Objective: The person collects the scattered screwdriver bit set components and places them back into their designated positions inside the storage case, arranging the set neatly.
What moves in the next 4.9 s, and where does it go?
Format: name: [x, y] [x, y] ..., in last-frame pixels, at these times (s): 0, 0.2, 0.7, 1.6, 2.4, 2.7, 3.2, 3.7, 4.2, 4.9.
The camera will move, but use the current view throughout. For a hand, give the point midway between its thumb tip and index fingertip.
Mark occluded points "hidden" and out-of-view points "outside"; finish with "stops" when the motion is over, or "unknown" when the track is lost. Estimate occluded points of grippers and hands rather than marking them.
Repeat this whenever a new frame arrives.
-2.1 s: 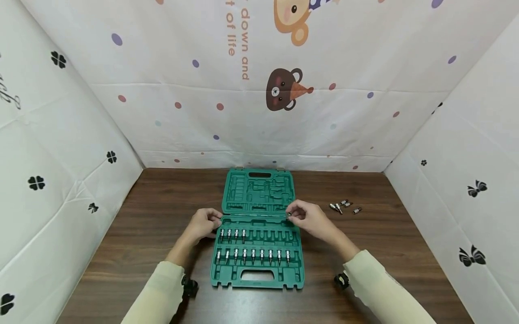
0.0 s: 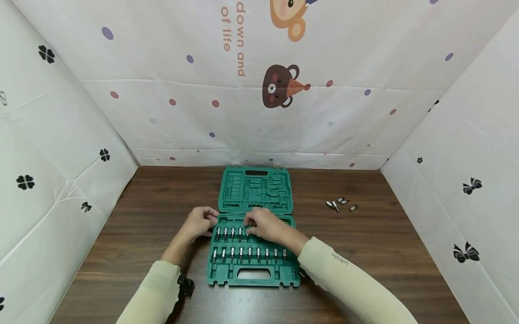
right hand: [245, 232] [245, 231] [246, 231] [247, 230] [274, 221] [286, 219] [311, 211] [333, 209] [346, 210] [353, 210]

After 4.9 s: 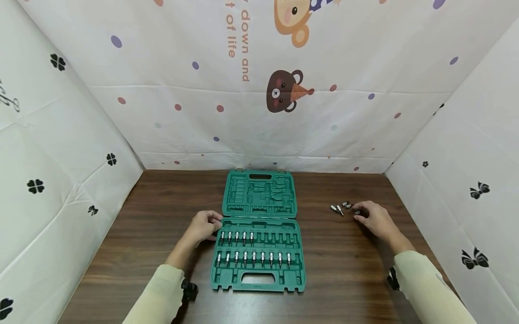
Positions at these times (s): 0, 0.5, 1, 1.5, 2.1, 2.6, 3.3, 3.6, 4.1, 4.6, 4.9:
chrome socket bit: [357, 212] [357, 212] [357, 212] [354, 213] [344, 209] [330, 208] [303, 212] [291, 215] [273, 221] [263, 228] [259, 233]
right hand: [357, 214] [357, 215] [359, 215] [358, 216] [348, 212] [332, 211] [304, 214] [292, 216] [273, 223] [262, 232] [259, 236]

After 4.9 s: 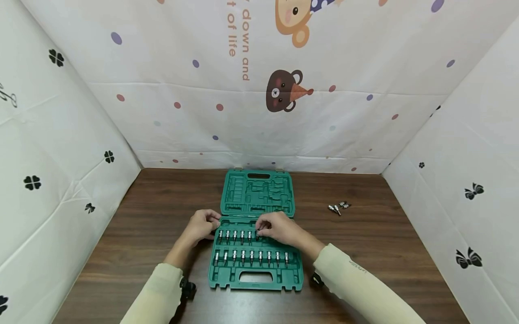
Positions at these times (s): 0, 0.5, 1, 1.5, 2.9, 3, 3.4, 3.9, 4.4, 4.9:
right hand: [257, 235] [256, 236] [254, 233] [254, 234] [254, 233] [255, 232] [268, 226] [292, 218] [326, 208] [338, 210]

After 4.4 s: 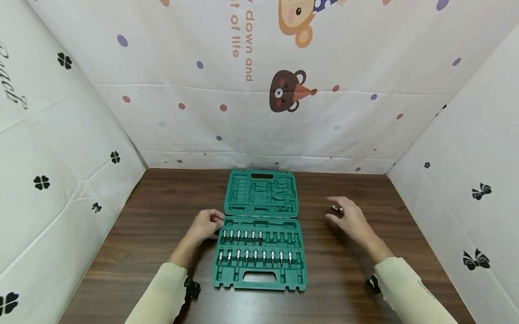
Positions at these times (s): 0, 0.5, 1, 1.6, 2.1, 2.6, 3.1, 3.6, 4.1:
chrome socket bit: [341, 211] [341, 211] [341, 211] [340, 210] [342, 211] [347, 211] [339, 214] [317, 217] [292, 221]
right hand: [330, 209] [342, 210] [342, 210] [343, 211] [346, 212] [351, 213] [341, 216] [319, 221] [293, 224]

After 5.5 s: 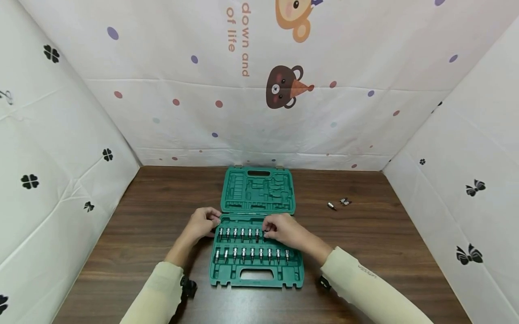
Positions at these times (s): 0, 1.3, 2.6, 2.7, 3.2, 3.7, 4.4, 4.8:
right hand: [264, 237] [262, 232] [287, 221] [292, 219] [323, 213] [347, 211] [349, 205] [348, 207]

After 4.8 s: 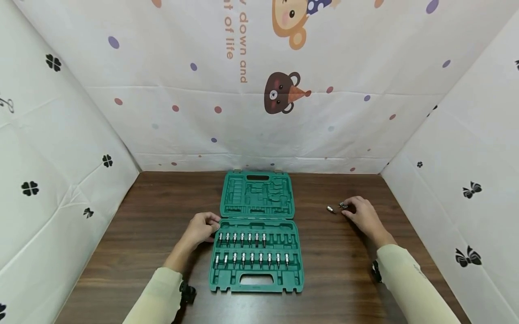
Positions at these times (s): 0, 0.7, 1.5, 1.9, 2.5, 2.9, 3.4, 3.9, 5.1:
chrome socket bit: [345, 207] [344, 208] [344, 209] [341, 211] [329, 211] [313, 216] [298, 221] [285, 227] [272, 237]
right hand: [347, 210] [347, 211] [347, 211] [343, 212] [330, 214] [315, 219] [300, 223] [286, 231] [271, 239]

